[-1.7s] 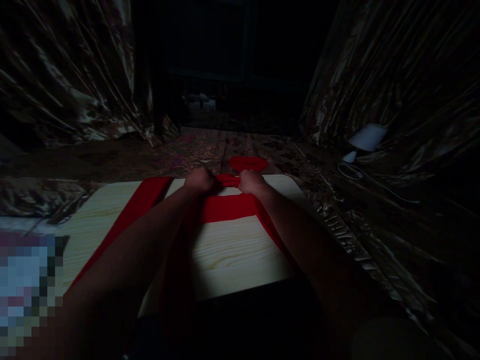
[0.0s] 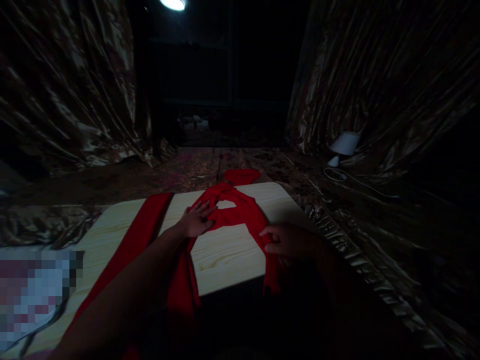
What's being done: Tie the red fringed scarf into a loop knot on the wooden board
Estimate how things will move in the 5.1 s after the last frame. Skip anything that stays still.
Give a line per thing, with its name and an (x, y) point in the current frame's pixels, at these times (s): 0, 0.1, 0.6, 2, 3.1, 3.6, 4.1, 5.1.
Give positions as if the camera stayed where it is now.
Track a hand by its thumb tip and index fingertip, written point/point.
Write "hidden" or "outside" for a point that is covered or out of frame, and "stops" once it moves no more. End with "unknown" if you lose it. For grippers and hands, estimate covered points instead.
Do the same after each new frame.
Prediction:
red fringed scarf: (227, 214) (227, 216) (226, 210) (227, 208) (212, 216) (215, 218) (214, 213) (207, 210)
left hand: (215, 220)/(216, 207) (215, 219)/(216, 206) (216, 212)/(216, 200) (208, 217)/(200, 209) unknown
right hand: (266, 248)/(259, 237) (256, 252)/(254, 243) outside/(162, 331) (259, 205)/(259, 208) (206, 214)/(208, 214) (211, 215)/(211, 214) (209, 202)/(208, 196) (212, 250)/(206, 244)

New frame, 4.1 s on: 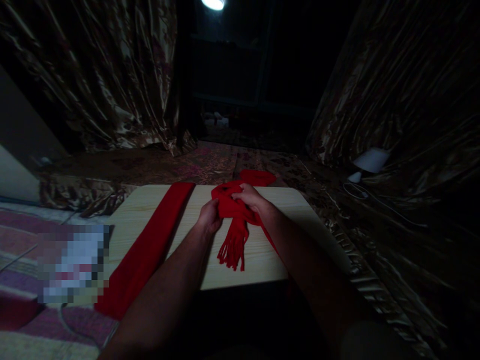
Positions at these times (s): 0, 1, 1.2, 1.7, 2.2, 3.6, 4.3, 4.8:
red fringed scarf: (235, 210) (234, 206) (241, 217) (241, 194) (249, 218) (254, 198) (247, 205) (246, 209)
right hand: (232, 199)/(231, 193) (236, 245)/(228, 239) (244, 217)/(241, 214) (240, 218)/(237, 209) (267, 238)/(270, 219) (283, 228)/(279, 228) (247, 222)/(244, 217) (254, 212)/(255, 208)

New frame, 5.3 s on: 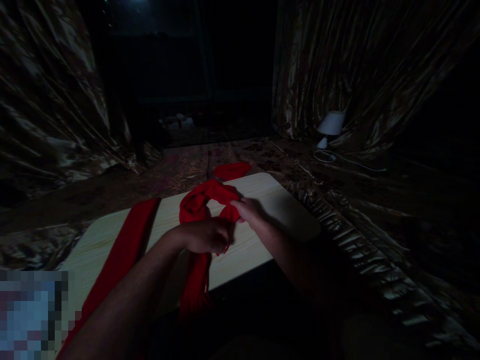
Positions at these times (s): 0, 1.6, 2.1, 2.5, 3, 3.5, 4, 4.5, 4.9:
red fringed scarf: (214, 198) (217, 224) (214, 228) (217, 226) (219, 223) (217, 223) (217, 222) (214, 220) (212, 219)
left hand: (224, 245)/(228, 241) (223, 217)/(227, 200) (223, 217)/(226, 203) (222, 210)/(224, 193) (208, 215)/(194, 201) (189, 210)/(181, 202) (200, 228)/(198, 213) (196, 215)/(196, 202) (183, 221)/(186, 214)
right hand: (231, 203)/(233, 204) (227, 215)/(221, 217) (228, 227)/(223, 224) (249, 239)/(231, 247) (227, 211)/(223, 197) (245, 197)/(242, 195) (247, 205)/(243, 200) (228, 223)/(227, 211) (252, 205)/(252, 201)

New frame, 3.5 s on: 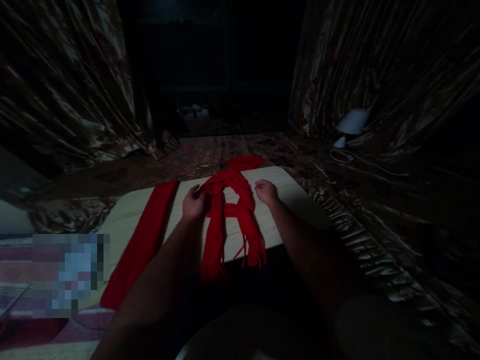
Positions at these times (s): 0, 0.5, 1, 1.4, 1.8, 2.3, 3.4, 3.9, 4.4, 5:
left hand: (205, 193)/(199, 186) (215, 210)/(214, 197) (212, 199)/(212, 187) (200, 203)/(202, 197) (207, 208)/(209, 194) (204, 206)/(208, 198) (208, 207)/(208, 196) (203, 205)/(204, 194) stops
right hand: (257, 187)/(255, 185) (259, 194)/(256, 189) (242, 208)/(240, 198) (265, 194)/(264, 191) (247, 203)/(240, 192) (246, 202)/(242, 196) (246, 199)/(243, 191) (260, 187)/(256, 186) (257, 189)/(255, 191) (255, 190)/(254, 191)

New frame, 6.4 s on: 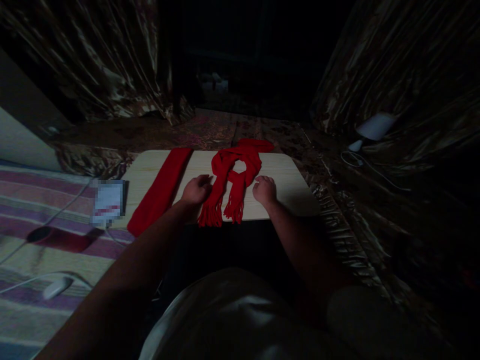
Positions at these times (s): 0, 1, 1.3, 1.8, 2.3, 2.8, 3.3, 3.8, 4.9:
left hand: (208, 186)/(209, 177) (208, 179)/(207, 182) (207, 178)/(206, 181) (208, 178)/(208, 180) (212, 170)/(209, 166) (216, 169)/(214, 171) (218, 170)/(210, 161) (215, 168)/(215, 164) (213, 171)/(212, 162)
right hand: (257, 185)/(254, 181) (260, 183)/(257, 182) (260, 182)/(257, 182) (260, 177)/(258, 181) (259, 176)/(257, 175) (257, 166)/(257, 171) (250, 171)/(248, 170) (221, 192)/(218, 192) unknown

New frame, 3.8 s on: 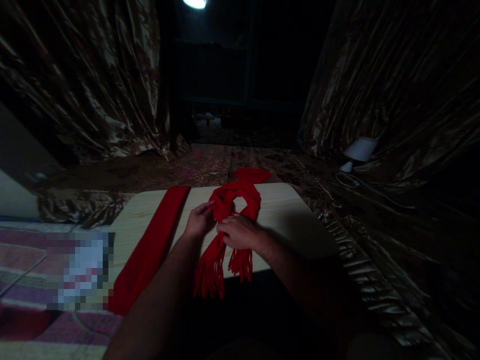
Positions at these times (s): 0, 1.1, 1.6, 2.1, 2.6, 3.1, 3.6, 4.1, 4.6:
red fringed scarf: (231, 215) (232, 215) (235, 216) (232, 209) (229, 206) (226, 204) (225, 206) (225, 208) (243, 211)
left hand: (217, 209)/(215, 202) (215, 213)/(213, 202) (228, 221)/(219, 194) (191, 208)/(195, 205) (234, 231)/(242, 218) (235, 227)/(237, 224) (235, 219)/(233, 220) (229, 213)/(227, 215) (230, 218)/(230, 215)

